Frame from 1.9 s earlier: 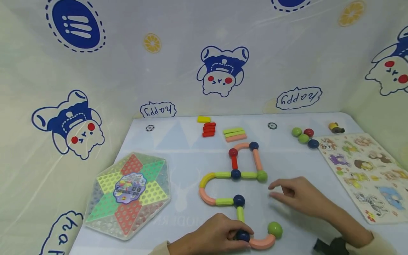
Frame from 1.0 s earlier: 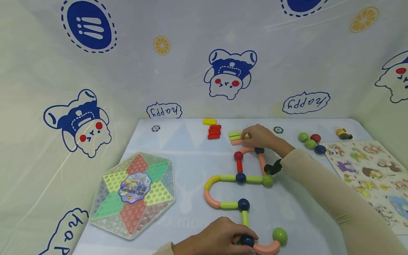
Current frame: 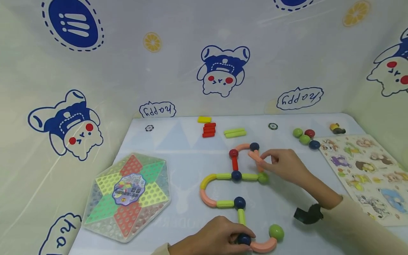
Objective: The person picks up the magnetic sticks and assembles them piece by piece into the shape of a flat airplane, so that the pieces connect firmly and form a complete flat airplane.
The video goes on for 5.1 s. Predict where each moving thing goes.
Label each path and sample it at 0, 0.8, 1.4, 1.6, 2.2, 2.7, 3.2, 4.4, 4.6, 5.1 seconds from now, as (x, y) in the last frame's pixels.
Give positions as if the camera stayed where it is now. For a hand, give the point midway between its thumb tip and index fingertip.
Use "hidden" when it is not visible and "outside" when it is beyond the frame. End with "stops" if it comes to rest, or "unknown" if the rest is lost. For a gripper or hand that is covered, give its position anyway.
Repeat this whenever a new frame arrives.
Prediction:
long pink magnetic stick: (258, 159) (268, 205) (274, 208) (274, 208) (274, 211) (273, 219) stops
left hand: (252, 245) (253, 246) (253, 245) (253, 245) (242, 204) (241, 204) (241, 204) (302, 147) (318, 146) (313, 150)
right hand: (259, 163) (266, 209) (272, 211) (271, 211) (272, 213) (271, 221) stops

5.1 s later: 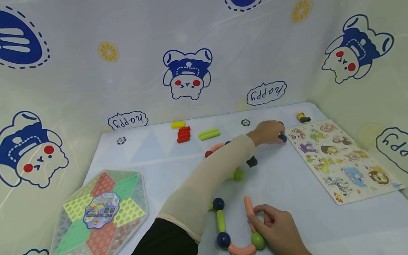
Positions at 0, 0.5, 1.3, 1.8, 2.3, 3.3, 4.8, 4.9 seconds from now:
dark blue magnetic ball: (282, 138) (246, 172) (241, 192) (241, 191) (242, 195) stops
short red magnetic stick: (184, 140) (184, 140) (184, 140) (184, 140) (184, 140) (183, 141) (233, 198) (233, 198)
left hand: (283, 141) (248, 172) (231, 197) (218, 206) (212, 194) (182, 144) (233, 203) (233, 202)
right hand: (248, 215) (248, 215) (248, 216) (241, 190) (243, 195) stops

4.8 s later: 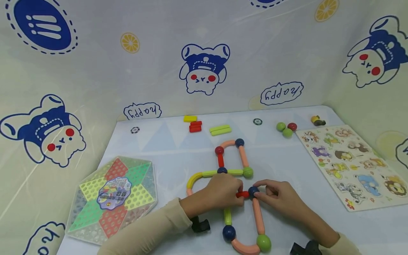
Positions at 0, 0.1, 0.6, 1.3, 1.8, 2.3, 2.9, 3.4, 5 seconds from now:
long light green magnetic stick: (221, 132) (221, 132) (221, 132) (221, 132) (221, 132) (221, 132) (220, 131) (225, 132) (265, 175)
left hand: (241, 199) (242, 198) (233, 202) stops
right hand: (254, 192) (254, 192) (254, 192) (255, 196) (254, 194) (233, 137) (221, 133) (226, 133) (264, 169)

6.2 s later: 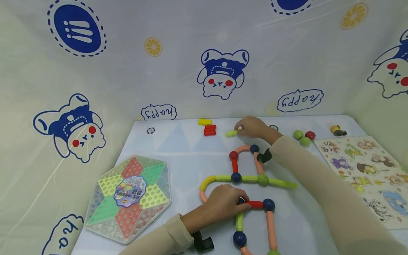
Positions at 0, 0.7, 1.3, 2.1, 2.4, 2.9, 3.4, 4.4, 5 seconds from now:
long light green magnetic stick: (235, 132) (286, 183) (287, 198) stops
green magnetic ball: (305, 142) (305, 142) (305, 142) (305, 140) (306, 140) (305, 150) (305, 186) stops
left hand: (250, 206) (250, 205) (250, 206) (250, 206) (250, 206) (259, 186) (262, 182) (274, 207) (273, 208)
right hand: (236, 133) (286, 183) (288, 201) (307, 143) (307, 142) (306, 153) (306, 190) (307, 190) (279, 149)

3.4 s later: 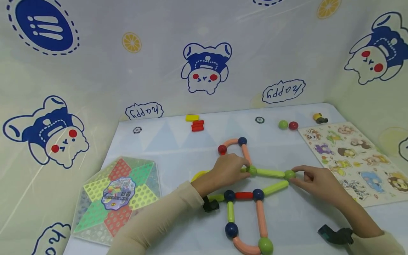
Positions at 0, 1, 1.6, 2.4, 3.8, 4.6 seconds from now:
short red magnetic stick: (198, 129) (198, 129) (198, 129) (196, 129) (302, 170) (304, 177)
left hand: (250, 174) (262, 197) stops
right hand: (291, 178) (292, 178) (265, 140) (199, 129) (308, 174) (308, 175)

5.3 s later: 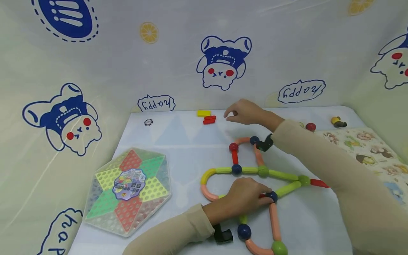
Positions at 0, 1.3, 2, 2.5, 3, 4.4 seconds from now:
short red magnetic stick: (209, 122) (265, 135) (316, 173) stops
red magnetic ball: (310, 127) (310, 127) (310, 127) (310, 127) (311, 127) (322, 164)
right hand: (227, 122) (265, 139) (316, 175) (320, 159) (311, 128) (324, 167)

